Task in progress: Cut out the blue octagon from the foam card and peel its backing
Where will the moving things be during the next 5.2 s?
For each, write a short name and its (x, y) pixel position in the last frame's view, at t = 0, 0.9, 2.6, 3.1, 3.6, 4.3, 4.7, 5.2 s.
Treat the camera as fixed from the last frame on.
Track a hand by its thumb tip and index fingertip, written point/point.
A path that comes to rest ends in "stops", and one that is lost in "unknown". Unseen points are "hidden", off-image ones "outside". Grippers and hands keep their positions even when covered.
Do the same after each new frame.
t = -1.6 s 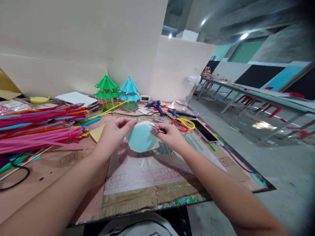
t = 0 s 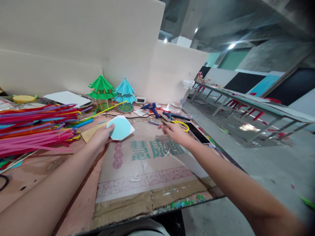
foam card with blue octagon: (120, 128) (133, 138) (123, 127) (122, 127) (125, 125) (130, 121) (139, 131) (136, 130)
small pink thread snips: (155, 123) hidden (154, 127) (148, 124) (183, 141) (157, 124) (156, 117) (153, 124)
left hand: (116, 125)/(116, 124) (132, 134)/(131, 136) (118, 127)/(120, 126) (116, 126)/(120, 124) unknown
right hand: (162, 127)/(159, 130) (117, 119)/(113, 116) (150, 118)/(146, 120) (146, 115)/(139, 118) (178, 135)/(167, 142) (153, 118)/(149, 131) (158, 121)/(151, 116) (153, 125)/(147, 119)

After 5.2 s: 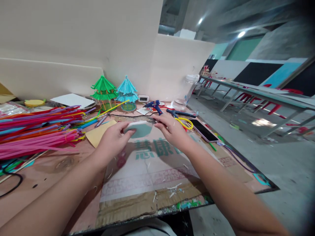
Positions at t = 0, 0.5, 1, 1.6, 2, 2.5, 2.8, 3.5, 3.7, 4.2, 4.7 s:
small pink thread snips: (155, 122) (152, 124) (150, 125) (150, 126) (148, 126) (150, 125) (148, 126) (147, 129) (148, 128) (147, 129) (156, 123)
right hand: (155, 123)/(149, 117) (153, 127)/(146, 122) (152, 127)/(147, 124) (151, 129)/(146, 123) (150, 130)/(144, 125) (152, 128)/(147, 122) (150, 129)/(145, 124) (150, 131)/(144, 125) (150, 130)/(144, 126) (150, 129)/(145, 125) (150, 126)/(150, 125)

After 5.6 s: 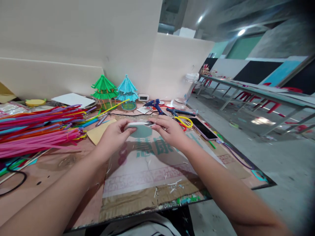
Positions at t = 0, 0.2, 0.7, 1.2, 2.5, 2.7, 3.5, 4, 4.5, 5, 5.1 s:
foam card with blue octagon: (139, 128) (139, 129) (138, 127) (137, 126) (136, 118) (137, 119) (138, 123) (136, 119) (137, 119) (134, 118) (134, 119)
small pink thread snips: (150, 124) (150, 124) (155, 120) (152, 122) (152, 126) (152, 125) (152, 124) (163, 123) (161, 136) (166, 122) (164, 118)
left hand: (135, 128)/(135, 129) (135, 128)/(135, 129) (134, 126)/(133, 125) (134, 127)/(132, 126) (127, 124)/(131, 124) (128, 125)/(132, 124) (129, 126)/(134, 123) (126, 125)/(131, 124) (128, 125)/(133, 127) (127, 123)/(129, 118) (127, 122)/(129, 117)
right hand: (151, 126)/(146, 122) (151, 126)/(146, 123) (155, 121)/(151, 115) (153, 124)/(150, 120) (154, 130)/(150, 121) (154, 130)/(150, 122) (155, 128)/(149, 121) (154, 129)/(153, 119) (159, 132)/(149, 128) (159, 123)/(157, 120) (158, 121)/(156, 115)

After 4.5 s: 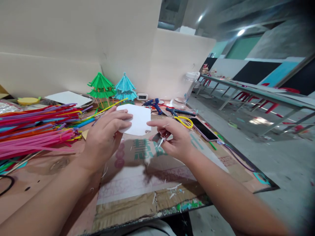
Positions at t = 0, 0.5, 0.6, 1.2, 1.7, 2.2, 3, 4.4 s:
foam card with blue octagon: (134, 120) (132, 118) (131, 120) (138, 128) (139, 129) (137, 129) (137, 130) (136, 132)
small pink thread snips: (160, 138) (166, 123) (164, 119) (150, 125) (151, 123) (150, 122) (150, 123) (148, 125)
left hand: (125, 126)/(130, 128) (124, 124)/(127, 118) (125, 123)/(127, 117) (131, 130)/(135, 126) (132, 130)/(135, 127) (131, 128)/(133, 126) (132, 130)/(133, 129) (134, 129)/(134, 128)
right hand: (158, 134)/(147, 130) (158, 124)/(157, 120) (157, 122)/(155, 115) (150, 128)/(145, 121) (152, 125)/(147, 121) (151, 125)/(147, 120) (151, 126)/(147, 121) (149, 127)/(145, 123)

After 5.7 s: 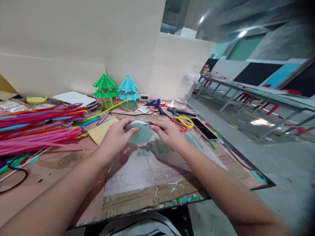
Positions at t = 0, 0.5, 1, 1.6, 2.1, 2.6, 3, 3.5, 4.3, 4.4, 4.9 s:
small pink thread snips: (150, 124) (156, 120) (158, 121) (151, 120) (151, 122) (155, 117) (151, 120) (151, 122) (153, 122) (153, 122) (149, 125)
right hand: (151, 126)/(146, 123) (153, 122)/(150, 120) (152, 124)/(152, 125) (153, 124)/(149, 120) (152, 124)/(148, 121) (155, 121)/(150, 117) (153, 124)/(148, 121) (151, 125)/(147, 123) (153, 124)/(148, 121) (152, 124)/(148, 121) (150, 127)/(146, 124)

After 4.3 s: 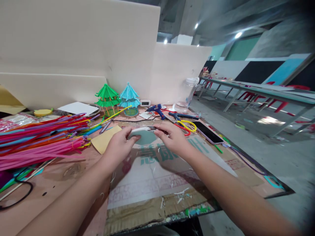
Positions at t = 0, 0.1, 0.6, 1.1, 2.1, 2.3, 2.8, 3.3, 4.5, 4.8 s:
foam card with blue octagon: (143, 136) (143, 136) (145, 137) (142, 134) (128, 127) (125, 123) (118, 121) (119, 121) (137, 131) (140, 130)
small pink thread snips: (155, 129) (155, 129) (151, 132) (159, 127) (163, 127) stops
small tan backing paper sheet: (104, 139) (104, 139) (104, 139) (104, 139) (104, 139) (104, 139) (97, 143) (83, 160) stops
left hand: (138, 136)/(139, 136) (138, 136)/(139, 136) (138, 138)/(141, 137) (136, 136)/(139, 134) (122, 128)/(124, 127) (119, 125)/(121, 122) (113, 122)/(115, 120) (114, 124)/(117, 122) (133, 129)/(133, 130) (136, 128)/(136, 122)
right hand: (154, 131)/(150, 127) (154, 131)/(150, 128) (152, 134)/(147, 131) (154, 131)/(153, 124) (162, 130)/(159, 123) (149, 149)/(145, 142) (123, 152)/(119, 145) (140, 131)/(139, 125) (163, 129)/(162, 125) (165, 128)/(164, 130)

